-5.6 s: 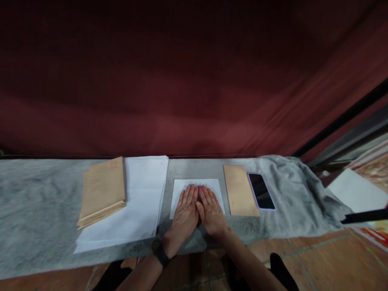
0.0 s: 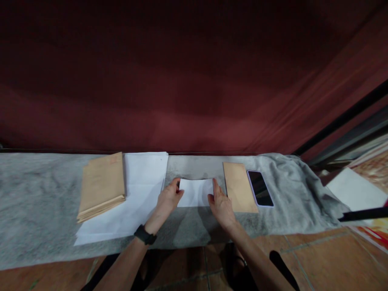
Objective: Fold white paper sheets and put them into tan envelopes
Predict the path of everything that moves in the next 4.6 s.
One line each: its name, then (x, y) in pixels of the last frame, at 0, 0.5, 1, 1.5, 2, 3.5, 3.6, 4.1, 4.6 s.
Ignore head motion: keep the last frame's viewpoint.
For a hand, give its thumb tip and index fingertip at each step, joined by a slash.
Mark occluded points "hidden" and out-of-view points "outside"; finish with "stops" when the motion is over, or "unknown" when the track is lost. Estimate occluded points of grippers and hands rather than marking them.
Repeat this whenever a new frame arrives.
left hand: (181, 191)/(182, 181) (180, 192)/(181, 183) (199, 200)/(195, 186) (196, 198)/(186, 184) (192, 196)/(183, 182) (194, 201)/(197, 187) (194, 200)/(194, 185) (188, 193)/(183, 180) (201, 205)/(202, 192)
right hand: (212, 195)/(214, 180) (209, 196)/(208, 184) (200, 204)/(197, 190) (203, 197)/(207, 183) (204, 197)/(208, 183) (200, 205)/(201, 190) (202, 204)/(203, 189) (207, 201)/(208, 187) (214, 199)/(209, 187)

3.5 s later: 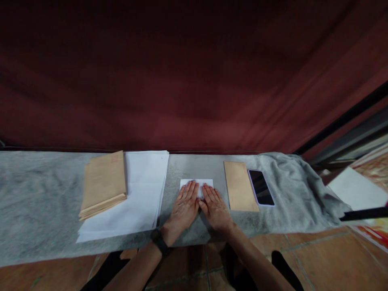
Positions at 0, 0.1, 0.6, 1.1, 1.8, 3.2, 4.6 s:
left hand: (195, 200)/(198, 186) (195, 198)/(195, 184) (189, 192)/(184, 179) (202, 204)/(203, 191) (206, 206)/(208, 192) (194, 195)/(193, 180) (183, 206)/(196, 195)
right hand: (201, 203)/(202, 188) (203, 203)/(204, 188) (208, 200)/(209, 186) (215, 197)/(210, 185) (207, 196)/(206, 186) (206, 206)/(208, 189) (208, 205)/(210, 191)

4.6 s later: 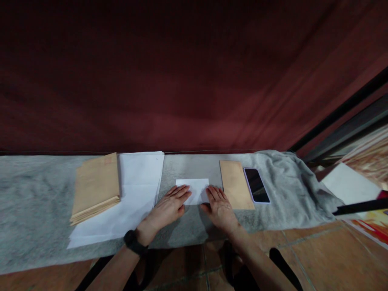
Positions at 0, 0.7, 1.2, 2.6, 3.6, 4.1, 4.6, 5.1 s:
left hand: (178, 207)/(192, 195) (179, 180)/(178, 185) (181, 190)/(177, 172) (203, 204)/(203, 191) (202, 204)/(203, 191) (198, 200)/(201, 186) (188, 191)/(185, 179) (190, 193)/(191, 179)
right hand: (204, 205)/(206, 191) (206, 193)/(203, 194) (209, 193)/(209, 186) unknown

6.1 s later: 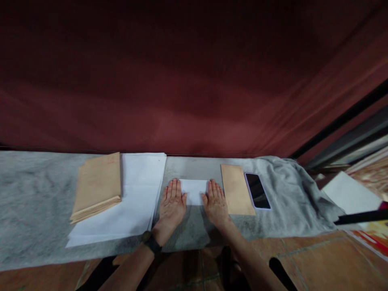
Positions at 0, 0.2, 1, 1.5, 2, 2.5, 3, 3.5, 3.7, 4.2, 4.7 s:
folded white paper sheet: (194, 192) (194, 192) (194, 192) (194, 192) (195, 192) (194, 191) (194, 200) stops
left hand: (183, 195)/(178, 182) (185, 198)/(182, 184) (188, 209)/(186, 191) (187, 207)/(184, 192) (186, 199)/(181, 184) (183, 191)/(180, 174) (197, 207)/(199, 192) (194, 205)/(191, 189) (195, 207)/(190, 188) (192, 205)/(187, 188) (191, 205)/(188, 189)
right hand: (204, 196)/(209, 183) (203, 197)/(207, 183) (200, 206)/(205, 190) (206, 189)/(203, 179) (209, 183)/(202, 182) (206, 202)/(199, 201) (205, 207)/(199, 201) (200, 203)/(205, 188) (200, 203)/(205, 188) (203, 202)/(208, 189) (198, 211)/(200, 196)

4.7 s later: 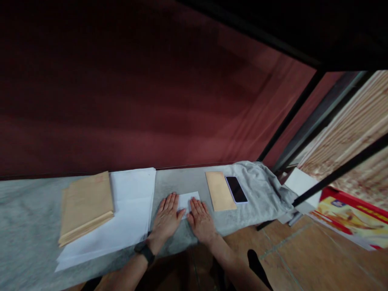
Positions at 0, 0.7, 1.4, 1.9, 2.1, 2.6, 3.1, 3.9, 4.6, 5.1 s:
left hand: (183, 210)/(179, 197) (190, 219)/(191, 203) (185, 215)/(178, 200) (189, 221)/(190, 205) (188, 221)/(185, 203) (192, 233)/(195, 213) (192, 233)/(195, 213) (183, 209)/(178, 194) (175, 220)/(186, 209) (177, 191)/(175, 193)
right hand: (189, 215)/(190, 200) (194, 203)/(191, 196) (194, 208)/(197, 194) (192, 217)/(194, 201) (192, 218)/(196, 200) (195, 217)/(197, 201) (196, 212)/(194, 201) (194, 207)/(197, 194) (206, 206)/(198, 196) (198, 199)/(196, 205)

